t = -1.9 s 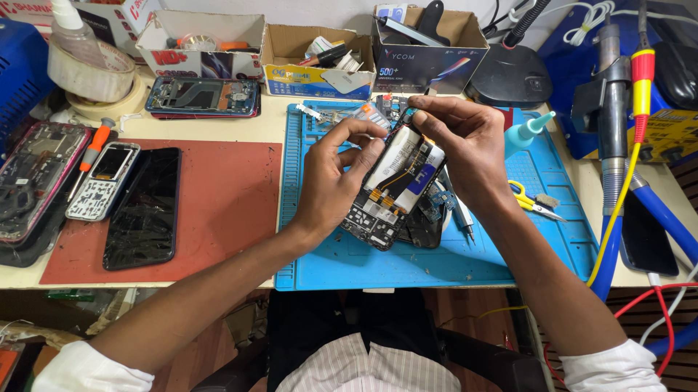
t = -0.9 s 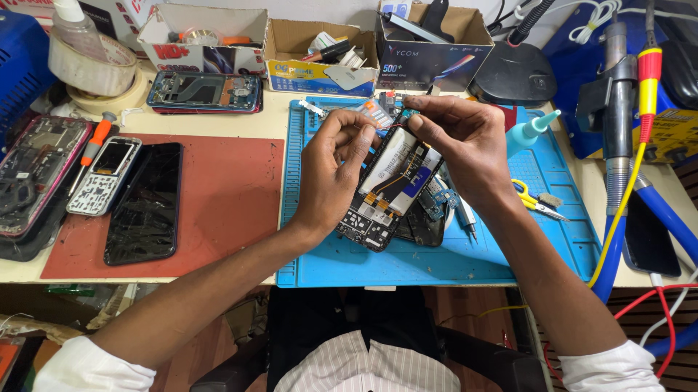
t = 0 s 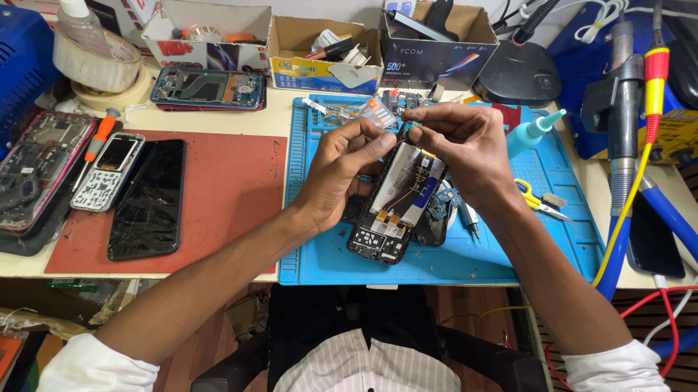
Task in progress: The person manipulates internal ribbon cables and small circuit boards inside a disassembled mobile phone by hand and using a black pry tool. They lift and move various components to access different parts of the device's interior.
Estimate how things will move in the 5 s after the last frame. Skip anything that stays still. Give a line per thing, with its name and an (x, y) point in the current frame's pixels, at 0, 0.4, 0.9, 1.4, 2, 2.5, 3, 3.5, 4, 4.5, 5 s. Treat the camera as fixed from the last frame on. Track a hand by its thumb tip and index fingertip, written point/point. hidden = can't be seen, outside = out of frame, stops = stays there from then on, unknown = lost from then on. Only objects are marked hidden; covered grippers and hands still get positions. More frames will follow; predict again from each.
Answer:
disassembled phone chassis with battery: (401, 196) (406, 196) (398, 193) (391, 206) (395, 202) (399, 197) (398, 196) (399, 199) stops
small teal circuit board: (412, 128) (414, 129) (412, 133) (404, 142) (412, 139) (419, 135) (422, 136) (423, 138) (421, 143) stops
left hand: (389, 139)/(389, 146) (386, 139)/(387, 148) (395, 147)/(387, 150) (395, 146)/(381, 155) (378, 133)/(387, 152) (392, 151)/(387, 154) (399, 158)/(394, 160) (397, 153)/(393, 144) (398, 158)/(388, 124) (393, 160)/(384, 119) (398, 159)/(385, 119)
right hand: (415, 133)/(411, 114) (417, 132)/(413, 113) (409, 138)/(404, 117) (394, 146)/(392, 126) (408, 153)/(409, 131) (412, 145)/(414, 126) (416, 140)/(420, 120) (414, 142)/(446, 117) (405, 147)/(442, 124) (410, 146)/(442, 116) (405, 153)/(400, 125)

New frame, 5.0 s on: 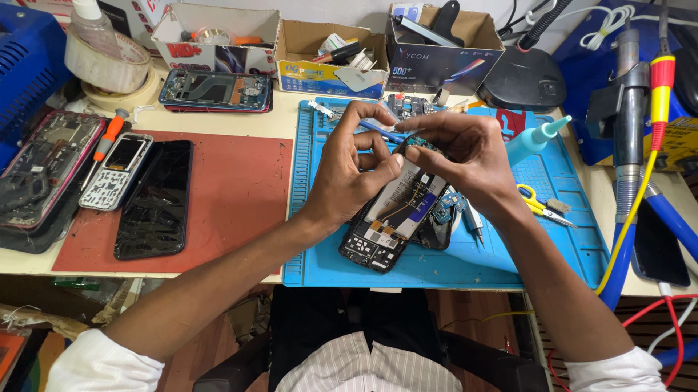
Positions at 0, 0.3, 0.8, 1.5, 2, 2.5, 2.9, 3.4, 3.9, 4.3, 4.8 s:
disassembled phone chassis with battery: (399, 204) (406, 203) (412, 196) (424, 188) (416, 194) (380, 208) (370, 208) (372, 226) (370, 226) (369, 231) (370, 233)
small teal circuit board: (421, 144) (424, 140) (430, 135) (446, 124) (430, 142) (415, 159) (415, 168) (426, 203) (424, 207) (425, 219) (426, 222)
left hand: (402, 161)/(390, 121) (398, 173)/(391, 121) (395, 176)/(390, 121) (393, 192)/(403, 128) (399, 150)/(402, 129) (391, 157)/(404, 141) (403, 166)/(396, 157) (407, 208)/(415, 184) (402, 208)/(412, 184) (406, 219)/(413, 199) (409, 224)/(416, 203)
right hand: (410, 155)/(405, 128) (414, 150)/(409, 120) (417, 144)/(420, 112) (435, 129)/(441, 95) (433, 129)/(447, 95) (430, 124)/(407, 126) (432, 130)/(430, 126) (460, 174)/(452, 166) (454, 172)/(440, 166) (439, 163)/(429, 148) (440, 171)/(426, 165)

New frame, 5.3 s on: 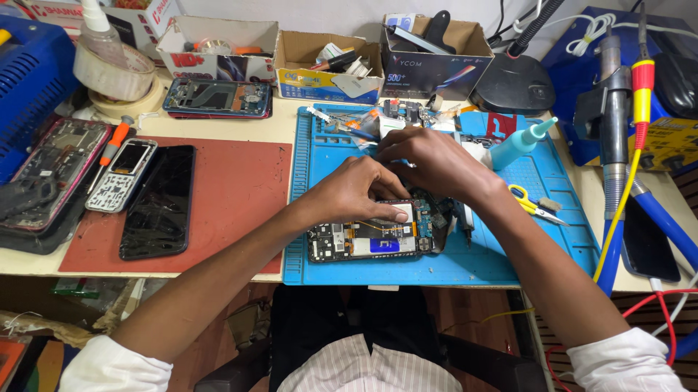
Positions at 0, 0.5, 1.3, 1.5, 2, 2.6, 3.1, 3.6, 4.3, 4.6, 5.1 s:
disassembled phone chassis with battery: (369, 231) (369, 230) (367, 223) (364, 221) (361, 216) (358, 211) (358, 210) (358, 211) (358, 213) stops
black pry tool: hidden hidden (426, 114) (419, 126) (463, 99) (450, 132) (449, 134) (451, 133) (453, 134) (445, 151) (448, 133)
small teal circuit board: (422, 219) (423, 219) (422, 212) (417, 204) (413, 197) (408, 189) (408, 187) (408, 188) (408, 190) (407, 194) (412, 196)
left hand: (403, 223)/(405, 199) (405, 222)/(406, 199) (404, 215)/(407, 195) (401, 207)/(405, 190) (395, 201)/(397, 183) (391, 189)/(392, 175) (391, 188)/(391, 172) (393, 189)/(392, 174) (392, 192)/(392, 175) (394, 194)/(390, 177) (394, 200)/(392, 185)
right hand: (389, 172)/(377, 156) (390, 161)/(377, 148) (433, 115)/(418, 88) (425, 139)/(411, 99) (436, 107)/(420, 110) (416, 158)/(432, 144) (416, 159)/(431, 144) (416, 158)/(432, 145) (417, 160)/(431, 147) (412, 172)/(421, 160) (417, 161)/(431, 149)

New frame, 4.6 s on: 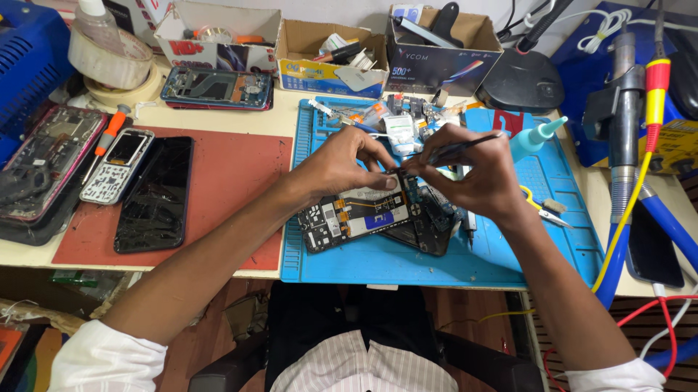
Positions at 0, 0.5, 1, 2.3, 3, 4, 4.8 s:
disassembled phone chassis with battery: (359, 211) (362, 214) (359, 213) (377, 218) (410, 198) (398, 146) (399, 144)
black pry tool: (452, 149) (454, 131) (453, 133) (441, 156) (437, 183) (438, 198) (443, 200)
small teal circuit board: (410, 193) (415, 194) (412, 193) hidden hidden (368, 110) (363, 106)
left hand: (396, 192)/(393, 174) (397, 198)/(395, 182) (394, 198)/(393, 180) (389, 202)/(404, 170) (387, 137)/(400, 136) (362, 127)/(365, 117) (357, 123)/(358, 115)
right hand: (417, 170)/(426, 158) (422, 159)/(436, 147) (422, 162)/(436, 149) (405, 173)/(415, 158) (397, 174)/(397, 160) (402, 188)/(406, 180) (407, 189)/(412, 183)

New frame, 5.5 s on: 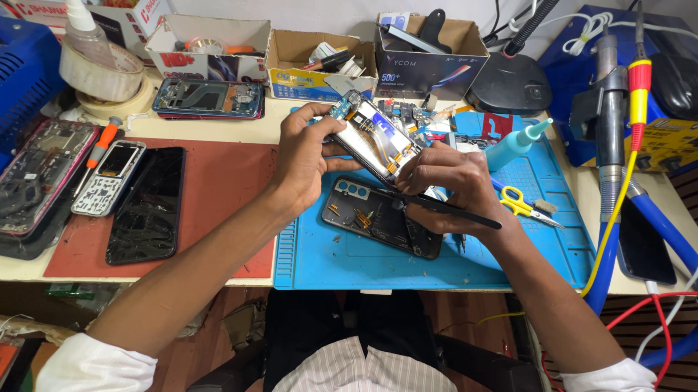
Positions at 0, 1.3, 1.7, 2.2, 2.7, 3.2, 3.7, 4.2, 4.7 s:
disassembled phone chassis with battery: (382, 142) (352, 160) (347, 161) (347, 161) (363, 183) (367, 190) (370, 193) stops
black pry tool: (447, 208) (432, 170) hidden hidden hidden hidden hidden hidden hidden
small teal circuit board: (345, 106) (348, 104) (340, 105) (341, 104) (384, 131) (388, 137) (396, 141) (397, 140) (405, 146)
left hand: (339, 123)/(340, 114) (337, 109)/(347, 111) (330, 110)/(335, 117) (313, 94)/(342, 99) (347, 105)/(383, 120) (356, 112)/(388, 120) (370, 119)/(392, 133) (371, 122)/(391, 126) (365, 116)/(400, 136)
right hand: (414, 201)/(415, 193) (456, 152)/(424, 141) (410, 246)/(395, 221) (414, 239)/(395, 219) (423, 195)/(414, 186) (441, 206)/(443, 191) (408, 173)/(448, 164) (412, 171)/(451, 162) (419, 160)/(456, 154)

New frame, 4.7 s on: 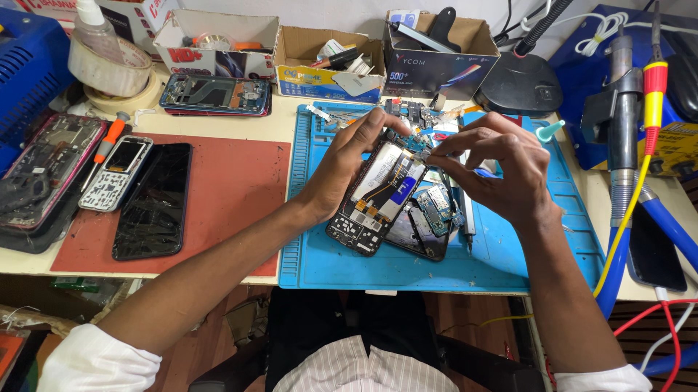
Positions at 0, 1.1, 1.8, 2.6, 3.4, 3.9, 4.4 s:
small teal circuit board: (414, 144) (407, 128) (407, 136) stops
left hand: (375, 113)/(409, 134) (390, 132)/(401, 122) (398, 149)/(405, 158) (402, 159)/(405, 167) (388, 127)/(410, 122) (385, 124)/(403, 124) (387, 128)/(403, 132)
right hand: (428, 159)/(466, 153) (424, 151)/(455, 138) (428, 140)/(425, 121) (432, 139)/(429, 126) (423, 146)/(428, 140) (411, 156)/(412, 152) (419, 151)/(416, 143)

